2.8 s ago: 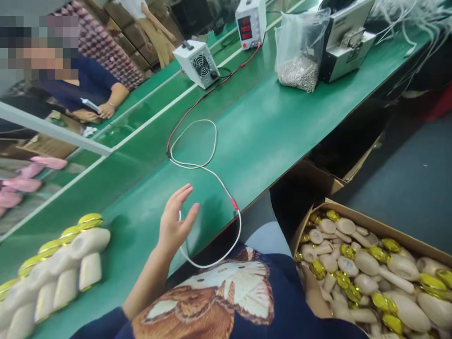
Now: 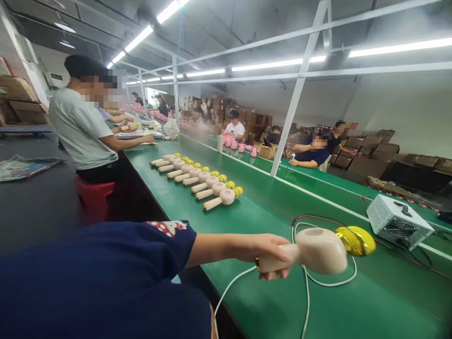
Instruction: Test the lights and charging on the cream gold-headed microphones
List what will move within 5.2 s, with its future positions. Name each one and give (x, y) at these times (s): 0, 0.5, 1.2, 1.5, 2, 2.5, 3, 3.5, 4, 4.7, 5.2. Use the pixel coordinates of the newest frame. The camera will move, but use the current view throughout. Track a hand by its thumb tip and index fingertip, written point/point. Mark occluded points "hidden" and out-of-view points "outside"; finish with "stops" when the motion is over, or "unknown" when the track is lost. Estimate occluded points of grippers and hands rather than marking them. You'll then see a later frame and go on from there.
cream gold-headed microphone: (314, 251) (271, 221) (255, 210) (258, 210) (261, 212) (261, 209) stops
left hand: (291, 260)/(295, 261) (258, 217)/(261, 231) (253, 210)/(258, 218) (254, 215)/(259, 222) (256, 220)/(261, 224) (253, 216)/(259, 221) stops

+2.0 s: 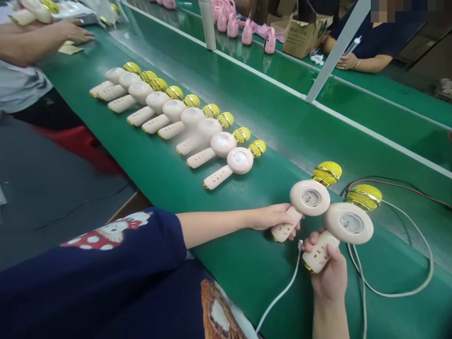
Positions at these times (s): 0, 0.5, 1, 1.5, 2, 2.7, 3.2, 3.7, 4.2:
cream gold-headed microphone: (306, 202) (308, 202) (308, 204) (307, 203) (306, 203) (306, 203) (305, 203) (303, 202) (248, 231)
cream gold-headed microphone: (343, 229) (342, 230) (345, 232) (342, 233) (342, 233) (342, 234) (343, 235) (341, 233) (279, 278)
left hand: (300, 226)/(302, 219) (298, 224)/(302, 219) (296, 225)/(302, 220) (295, 225)/(301, 220) (294, 225)/(300, 220) (294, 225)/(300, 221) (293, 225)/(300, 221) (294, 221)/(299, 221) (236, 249)/(244, 253)
right hand: (328, 244)/(321, 234) (330, 245)/(319, 235) (330, 249)/(320, 237) (329, 250)/(317, 237) (325, 249)/(315, 237) (325, 250)/(314, 239) (322, 251)/(313, 239) (325, 250)/(313, 238) (271, 308)/(260, 286)

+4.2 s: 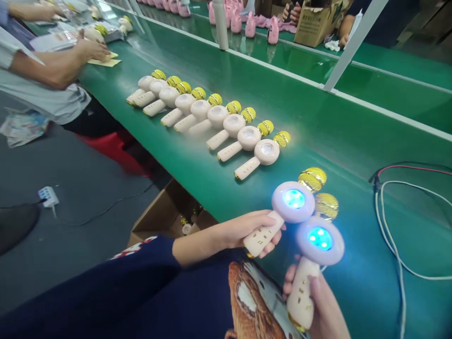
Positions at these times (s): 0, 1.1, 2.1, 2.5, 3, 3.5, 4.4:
cream gold-headed microphone: (287, 209) (265, 256) stops
cream gold-headed microphone: (316, 252) (302, 283) (301, 286) stops
left hand: (280, 223)/(284, 229) (256, 277)/(263, 276) (260, 281)/(261, 279) (260, 279)/(263, 278) (260, 276)/(261, 275) (263, 280)/(260, 281) (257, 285)/(265, 279)
right hand: (313, 276)/(298, 260) (296, 304)/(284, 287) (288, 305)/(280, 291) (290, 308)/(280, 290) (287, 309)/(280, 288) (289, 311)/(279, 295) (282, 314)/(281, 293)

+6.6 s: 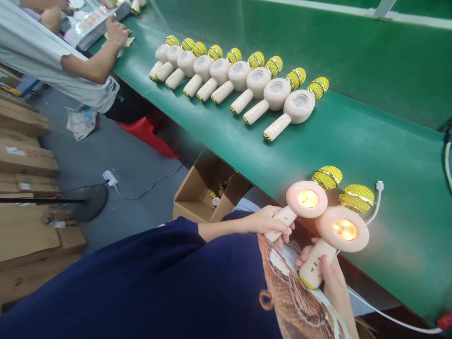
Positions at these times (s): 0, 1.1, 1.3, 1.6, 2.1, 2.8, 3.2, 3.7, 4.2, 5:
cream gold-headed microphone: (303, 204) (307, 206) (307, 206) (308, 207) (305, 205) (304, 201) (345, 188) (355, 159) (396, 122) outside
cream gold-headed microphone: (338, 236) (338, 237) (338, 236) (338, 237) (339, 238) (348, 232) (424, 226) (403, 184) (432, 184) (432, 184)
white charging cable with red tape: (448, 179) (448, 179) (448, 179) (448, 179) (448, 179) (448, 179) (448, 179) (448, 179) outside hidden
left hand: (292, 236)/(293, 229) (300, 231)/(305, 228) (300, 235)/(307, 228) (295, 246)/(306, 229) (295, 234)/(304, 228) (302, 212)/(300, 217) (321, 196)/(339, 217) (358, 166)/(351, 180) (396, 130)/(378, 152) outside
right hand: (322, 255)/(315, 242) (327, 262)/(320, 249) (323, 264)/(319, 247) (322, 272)/(320, 244) (322, 270)/(320, 245) (342, 256)/(328, 241) (412, 281)/(382, 255) (369, 196)/(349, 196) (380, 195)/(391, 197) outside/(416, 197)

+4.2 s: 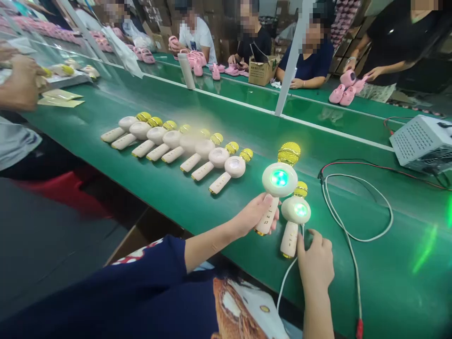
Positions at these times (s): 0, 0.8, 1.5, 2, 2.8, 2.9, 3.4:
cream gold-headed microphone: (278, 188) (318, 183) (313, 184) (319, 173) (315, 185) (318, 183) (316, 181)
white charging cable with red tape: (347, 238) (442, 246) (384, 224) (428, 235) (381, 231) (383, 231) (439, 239)
left hand: (274, 196)/(278, 205) (331, 190)/(331, 200) (325, 187)/(328, 196) (341, 188)/(334, 204) (330, 190)/(331, 201) (334, 190)/(333, 203) (339, 196)/(328, 207)
right hand: (298, 232)/(307, 231) (324, 241)/(306, 233) (330, 234)/(310, 252) (328, 241)/(306, 256) (326, 243)/(306, 256) (324, 243)/(305, 258) (329, 237)/(303, 247)

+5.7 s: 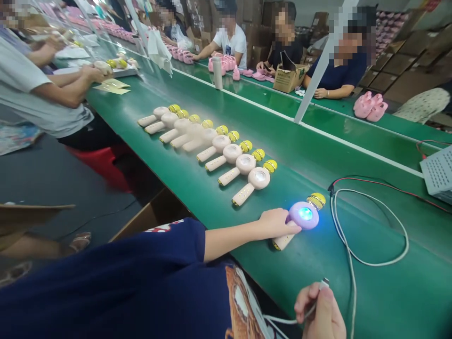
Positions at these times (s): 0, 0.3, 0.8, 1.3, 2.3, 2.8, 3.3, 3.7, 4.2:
cream gold-headed microphone: (300, 220) (303, 220) (312, 216) (317, 211) (311, 202) stops
white charging cable with red tape: (349, 254) (349, 256) (351, 256) (363, 260) (371, 257) stops
left hand: (303, 230)/(288, 227) (304, 228)/(296, 231) (326, 223)/(323, 227) (331, 226)/(325, 230) (329, 228)/(312, 226) stops
right hand: (326, 285)/(310, 297) (318, 281)/(303, 280) (312, 267)/(296, 285) (308, 266)/(296, 287) (299, 254)/(280, 259) (297, 255)/(278, 259) stops

